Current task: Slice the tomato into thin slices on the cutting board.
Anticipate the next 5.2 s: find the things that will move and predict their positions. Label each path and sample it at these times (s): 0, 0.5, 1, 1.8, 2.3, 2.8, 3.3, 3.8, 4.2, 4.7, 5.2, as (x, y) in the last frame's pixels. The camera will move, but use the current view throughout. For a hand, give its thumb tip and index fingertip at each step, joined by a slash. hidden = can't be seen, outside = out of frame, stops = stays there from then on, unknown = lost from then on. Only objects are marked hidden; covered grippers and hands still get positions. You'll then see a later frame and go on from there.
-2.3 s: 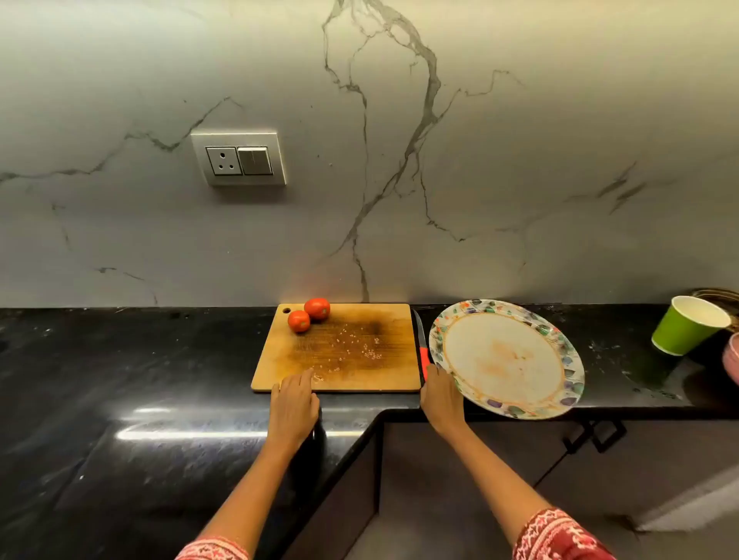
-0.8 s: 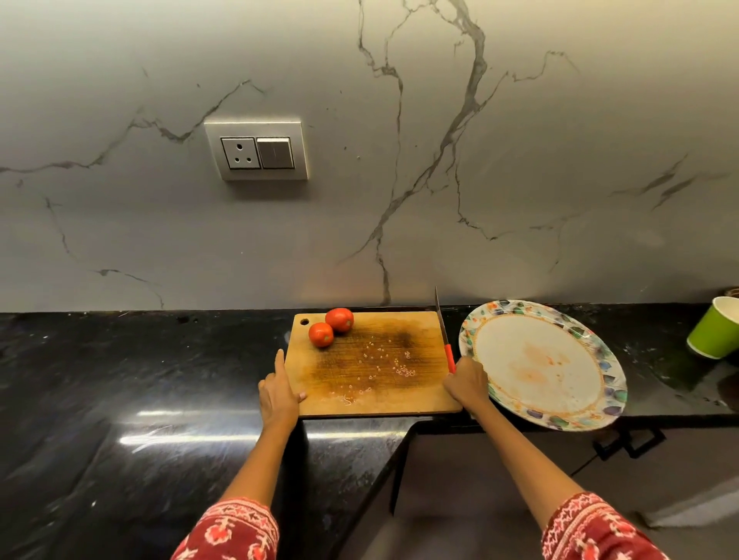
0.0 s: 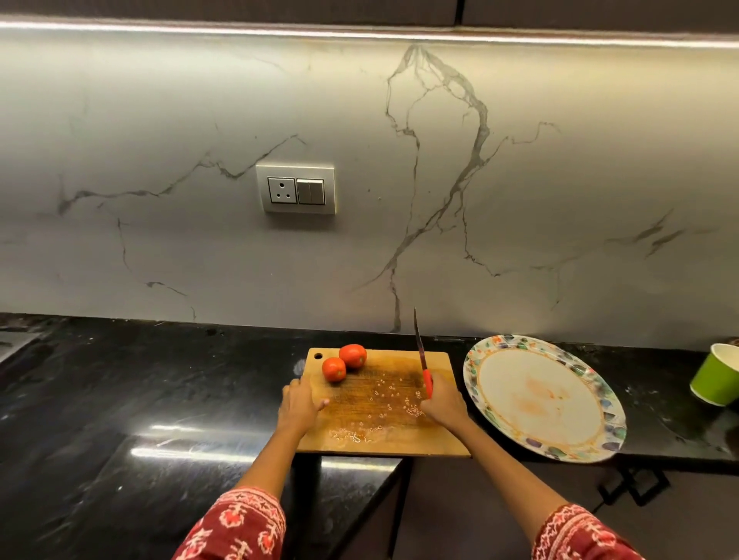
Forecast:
red-handled knife: (423, 359) (406, 366) (398, 362) (376, 405) (379, 406) (381, 404) (378, 399) (380, 412) (378, 410) (380, 416) (385, 409)
red tomato: (334, 369) (335, 368) (353, 384) (358, 398) (360, 398) (366, 399) stops
left hand: (328, 397)/(310, 377) (339, 383)/(337, 357) (362, 394)/(354, 374) (367, 408)/(356, 387) (365, 412)/(354, 382) (375, 414)/(361, 388) stops
right hand: (421, 404)/(421, 381) (401, 380)/(401, 387) (404, 377)/(400, 395) (386, 418)/(387, 424) (388, 423)/(386, 428) (392, 428)/(391, 428) (391, 427)/(390, 420) (394, 437)/(392, 420) (392, 436)/(390, 424) (394, 441)/(391, 430) (396, 440)/(396, 435)

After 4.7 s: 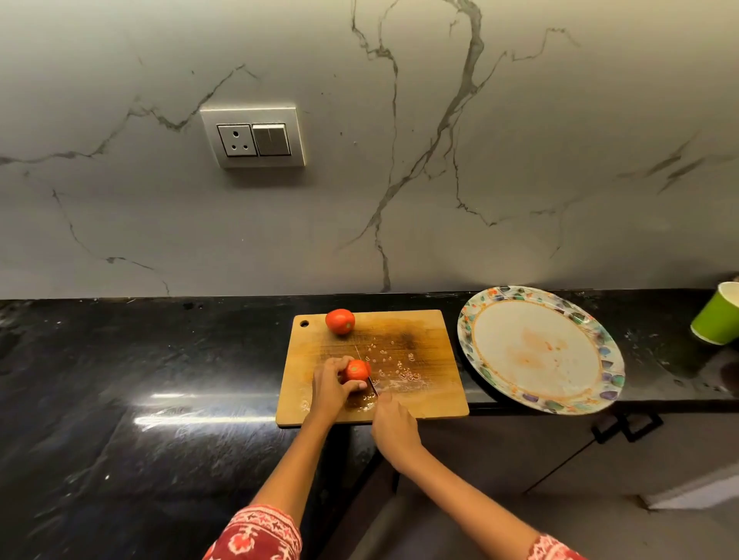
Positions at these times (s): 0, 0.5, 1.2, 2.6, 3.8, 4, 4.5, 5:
red-handled knife: (371, 382) (376, 376) (370, 374) (367, 377) (374, 367) (367, 374) stops

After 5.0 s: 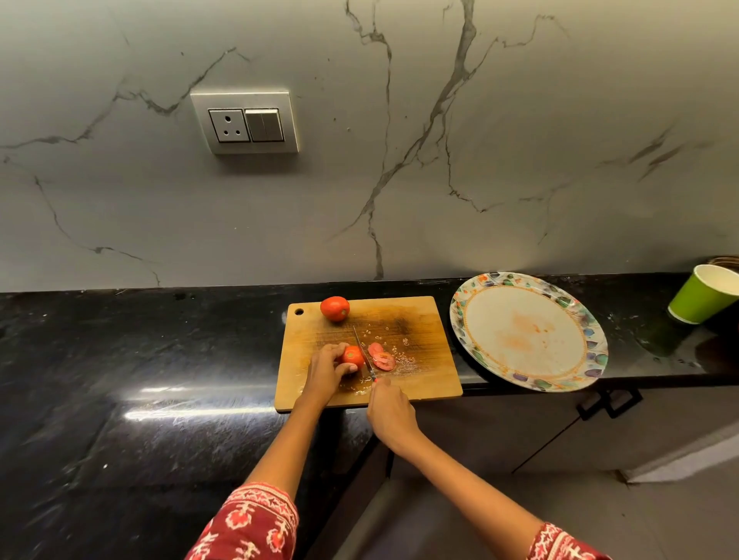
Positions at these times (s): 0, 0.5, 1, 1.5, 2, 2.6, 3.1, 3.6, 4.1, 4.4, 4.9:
red-handled knife: (366, 361) (367, 360) (365, 361) (362, 355) (363, 365) (361, 367) (373, 385) (364, 360) stops
right hand: (380, 390)/(378, 386) (376, 387)/(377, 386) (376, 388)/(377, 385) (376, 385)/(376, 383) (378, 388)/(375, 384) (376, 385)/(374, 379) (394, 463)/(394, 434) (376, 383)/(375, 390) stops

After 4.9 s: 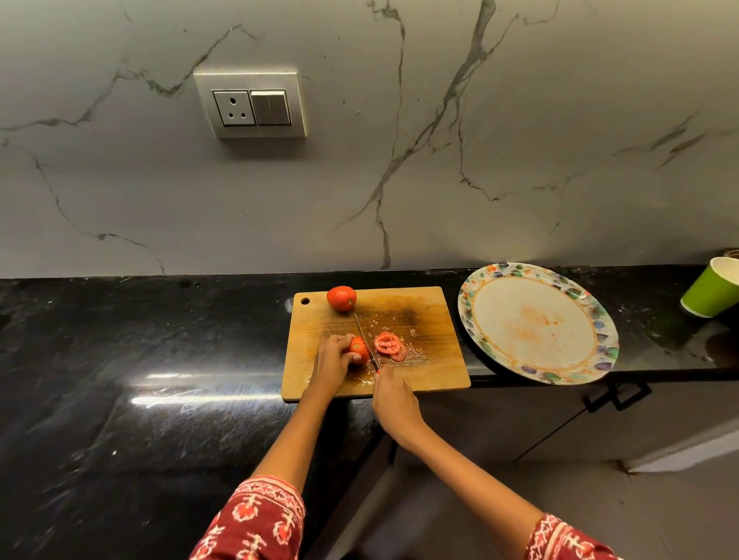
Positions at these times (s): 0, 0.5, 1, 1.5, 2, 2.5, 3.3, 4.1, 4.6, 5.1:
red-handled knife: (368, 349) (368, 352) (364, 349) (367, 359) (374, 376) (384, 366) (369, 351) (367, 342) (366, 346) (366, 356)
right hand: (382, 380)/(381, 377) (383, 381)/(383, 376) (379, 371)/(377, 370) (384, 378)/(379, 371) (391, 403)/(391, 388) (398, 391)/(397, 392) (385, 376)/(385, 375) (380, 367)/(380, 365) (379, 370)/(378, 368) (379, 379)/(378, 374)

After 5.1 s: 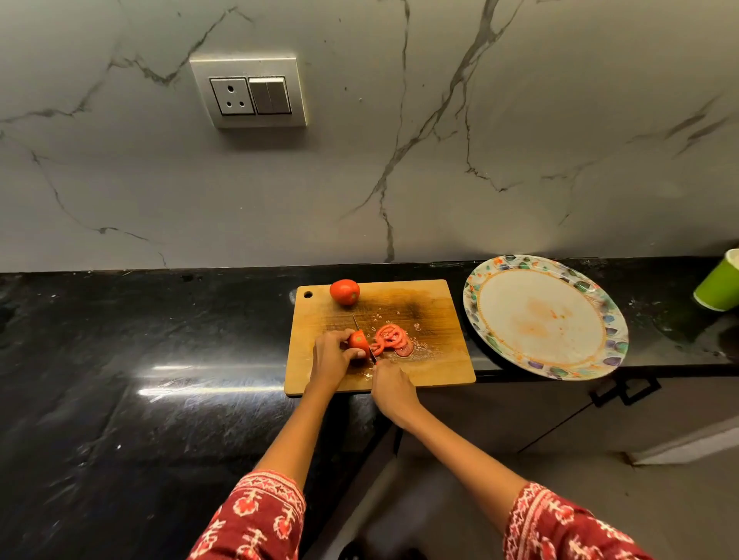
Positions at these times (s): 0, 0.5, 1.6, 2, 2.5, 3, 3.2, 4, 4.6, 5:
red-handled knife: (369, 351) (386, 369) (373, 338) (374, 342) (373, 345) (374, 354) (382, 372) (388, 343) (395, 346) (402, 340)
red tomato: (357, 342) (356, 341) (364, 343) (364, 342) (364, 341) (364, 342) (359, 341) (357, 347) (349, 350) (357, 358)
left hand: (365, 352)/(357, 333) (362, 348)/(353, 331) (369, 353)/(365, 338) (369, 352)/(362, 333) (368, 350)/(362, 336) (367, 351)/(364, 339) (365, 349)/(360, 336) (366, 366)/(351, 335) (347, 371)/(336, 331) (355, 375)/(346, 353)
right hand: (383, 374)/(382, 369) (404, 388)/(404, 384) (388, 363)/(389, 361) (389, 370)/(391, 364) (388, 367)/(390, 362) (389, 372)/(389, 361) (399, 388)/(395, 378) (398, 368)/(397, 377) (405, 368)/(403, 378) (411, 362)/(408, 374)

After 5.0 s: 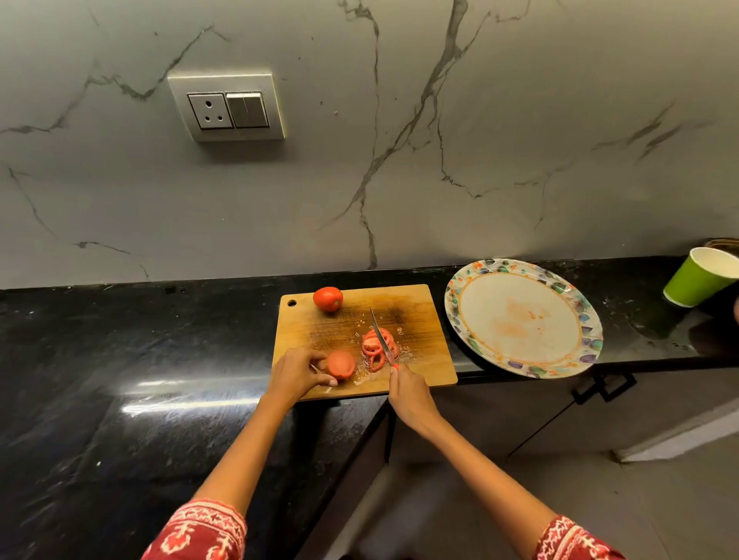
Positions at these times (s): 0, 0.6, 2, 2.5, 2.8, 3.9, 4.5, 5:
red-handled knife: (385, 345) (390, 343) (355, 360) (350, 361) (347, 359) (348, 365) (362, 372) (352, 362)
left hand: (338, 381)/(330, 360) (315, 373)/(342, 352) (343, 368)/(330, 340) stops
right hand: (393, 367)/(392, 378) (397, 367)/(393, 382) (365, 380)/(366, 388) (362, 380)/(364, 381) (360, 380)/(362, 377) (362, 389)/(362, 373) (375, 397)/(376, 391) (363, 384)/(364, 383)

